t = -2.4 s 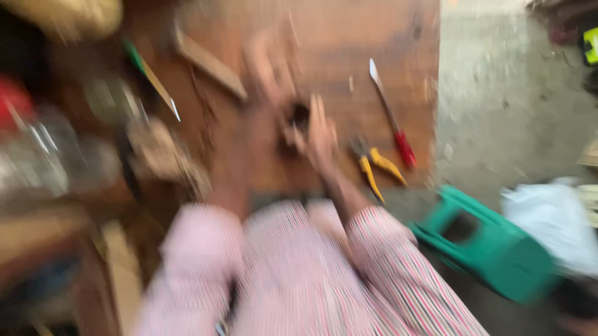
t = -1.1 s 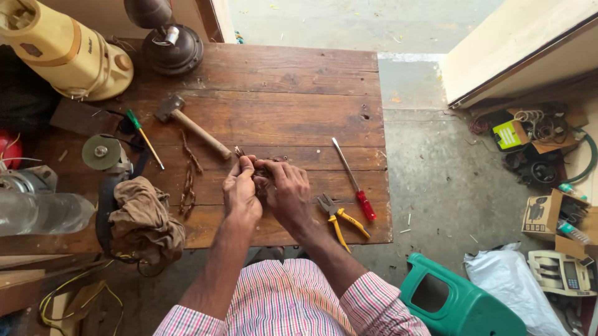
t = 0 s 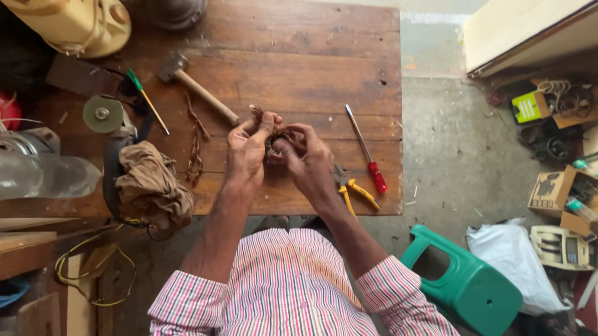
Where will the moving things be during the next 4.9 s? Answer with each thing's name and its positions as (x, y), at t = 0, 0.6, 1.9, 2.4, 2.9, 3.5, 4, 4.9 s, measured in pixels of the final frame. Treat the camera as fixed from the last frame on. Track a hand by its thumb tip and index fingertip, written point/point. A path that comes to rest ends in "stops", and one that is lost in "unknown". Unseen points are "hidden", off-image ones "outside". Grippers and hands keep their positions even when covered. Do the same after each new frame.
twisted copper wire bundle: (266, 119) (267, 120) (290, 164) (279, 156) (285, 158) (273, 176) (258, 175) (230, 168)
brown cloth rag: (152, 189) (152, 189) (152, 189) (152, 189) (152, 189) (152, 189) (152, 189) (177, 215)
left hand: (268, 114)/(275, 117) (270, 116)/(276, 119) (283, 185)/(273, 193) (264, 157)/(265, 158) (275, 163)/(278, 159) (258, 182)/(258, 181) (236, 179)/(240, 173) (134, 195)/(151, 184)
right hand: (280, 144)/(286, 131) (285, 143)/(289, 136) (310, 156)/(303, 150) (293, 161)/(295, 150) (298, 161)/(294, 152) (277, 177)/(280, 173) (274, 185)/(279, 176) (240, 197)/(245, 165)

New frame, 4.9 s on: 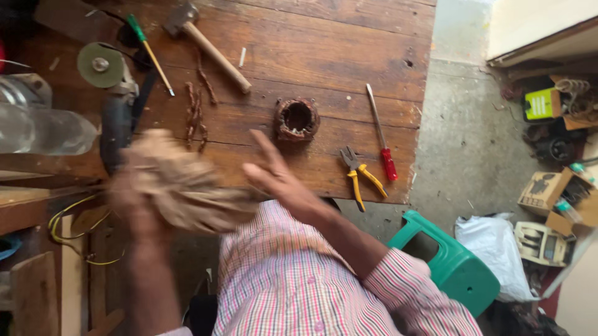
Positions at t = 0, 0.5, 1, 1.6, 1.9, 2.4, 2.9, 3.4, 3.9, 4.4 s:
twisted copper wire bundle: (237, 136) (222, 130) stops
brown cloth rag: (185, 185) (236, 179) (215, 157) (208, 152) stops
red-handled screwdriver: (381, 134) (381, 134) (381, 134) (381, 134) (381, 134) (381, 134) (389, 128) (387, 126) (354, 157) (351, 148)
left hand: (138, 158)/(156, 147) (260, 177)/(243, 159) (226, 146)/(214, 136) (418, 241)/(425, 233) (423, 252)/(428, 241) (390, 172)/(385, 161) (314, 106)/(296, 109) (314, 121)/(305, 116) (308, 143)/(279, 91) (309, 142)/(281, 91)
right hand: (255, 173)/(258, 137) (263, 140)/(223, 157) (307, 172)/(301, 162) (312, 183)/(308, 177) (309, 185)/(306, 183) (355, 172)/(352, 170) (376, 158)/(385, 150) (375, 144)/(384, 136) (352, 179)/(354, 173) (351, 161)/(351, 153)

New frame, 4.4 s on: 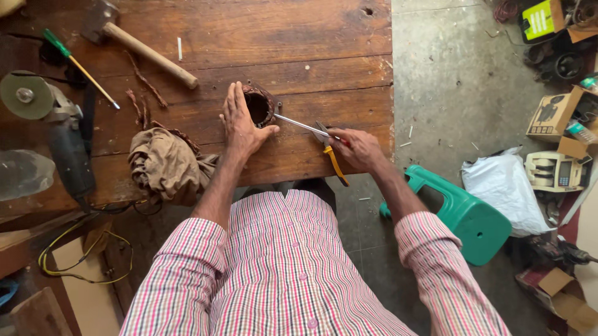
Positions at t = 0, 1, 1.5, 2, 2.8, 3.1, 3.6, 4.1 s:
red-handled screwdriver: (318, 132) (297, 139) (235, 132) (312, 161) (297, 147) (300, 140) (284, 140) (267, 132)
left hand: (280, 129)/(234, 79) (281, 135)/(242, 86) (279, 126)/(239, 84) (280, 125)/(240, 87) (272, 117)/(238, 86) stops
right hand: (328, 141)/(328, 130) (314, 146)/(317, 150) (241, 120)/(244, 127) (320, 184)/(322, 168) (313, 180)/(314, 157) (317, 166)/(318, 147) (308, 166)/(306, 142) (276, 169)/(284, 164)

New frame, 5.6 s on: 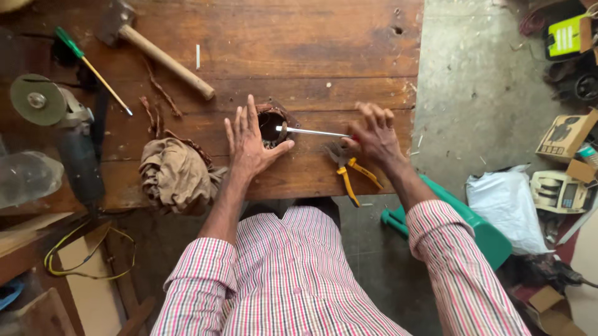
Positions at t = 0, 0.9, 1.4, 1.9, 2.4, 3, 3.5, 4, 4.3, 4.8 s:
red-handled screwdriver: (329, 133) (271, 140) (366, 149) (338, 113) stops
yellow-handled pliers: (349, 169) (349, 169) (349, 169) (349, 169) (351, 166) (312, 151) (313, 135) (309, 149) stops
left hand: (294, 145)/(248, 97) (293, 144)/(247, 102) (289, 129)/(247, 88) (284, 121)/(248, 95) (291, 134)/(253, 110) (289, 138)/(249, 106) (287, 143)/(261, 92) (290, 144)/(262, 92) (292, 149)/(262, 93) (290, 150)/(262, 94)
right hand: (340, 140)/(346, 117) (238, 135)/(234, 111) (381, 168)/(385, 155) (358, 154)/(366, 146) (349, 177)/(358, 165) (316, 161)/(321, 162) (316, 142)/(327, 146) (307, 162)/(311, 164) (320, 154)/(317, 156) (309, 163)/(321, 170)

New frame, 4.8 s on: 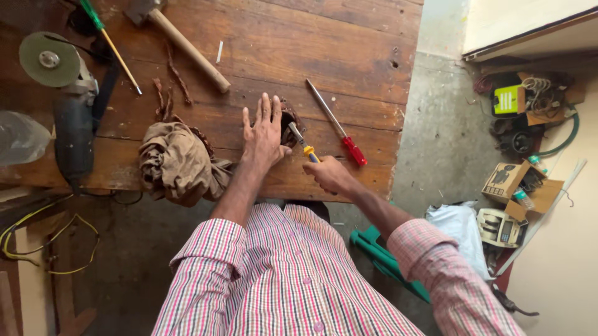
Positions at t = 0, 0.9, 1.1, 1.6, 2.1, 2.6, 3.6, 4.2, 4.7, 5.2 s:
yellow-handled pliers: (309, 152) (323, 153) (320, 155) (313, 157) (319, 155) (310, 155) (318, 165) (346, 176) (387, 194) (387, 194)
left hand: (290, 153)/(274, 96) (291, 150)/(274, 93) (293, 152)/(274, 94) (289, 154)/(275, 97) (293, 156)/(273, 97) (293, 155)/(274, 97) (292, 152)/(276, 97) (298, 134)/(294, 120) (303, 129)/(290, 125) (294, 130)/(288, 128)
right hand: (306, 167)/(314, 176) (317, 151)/(306, 159) (303, 155)/(303, 167) (296, 162)/(309, 152) (312, 161)/(303, 170) (300, 169)/(309, 163) (301, 171)/(312, 165) (319, 177)/(325, 168) (309, 164)/(331, 132) (295, 140)/(303, 113)

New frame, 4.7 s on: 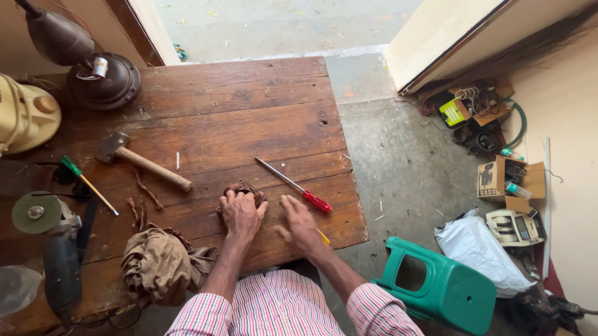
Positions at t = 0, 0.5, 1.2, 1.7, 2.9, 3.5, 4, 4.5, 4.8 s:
motor stator with copper windings: (243, 199) (238, 202) (232, 210) stops
left hand: (264, 200)/(252, 200) (254, 203)/(250, 203) (214, 219)/(220, 224) (228, 218)/(251, 229) (232, 236)/(231, 237) (229, 215)/(254, 216) (242, 215)/(254, 215) (258, 235)/(246, 229) (229, 222)/(249, 230)
right hand: (276, 228)/(285, 195) (257, 211)/(256, 187) (247, 222)/(249, 191) (255, 220)/(249, 189) stops

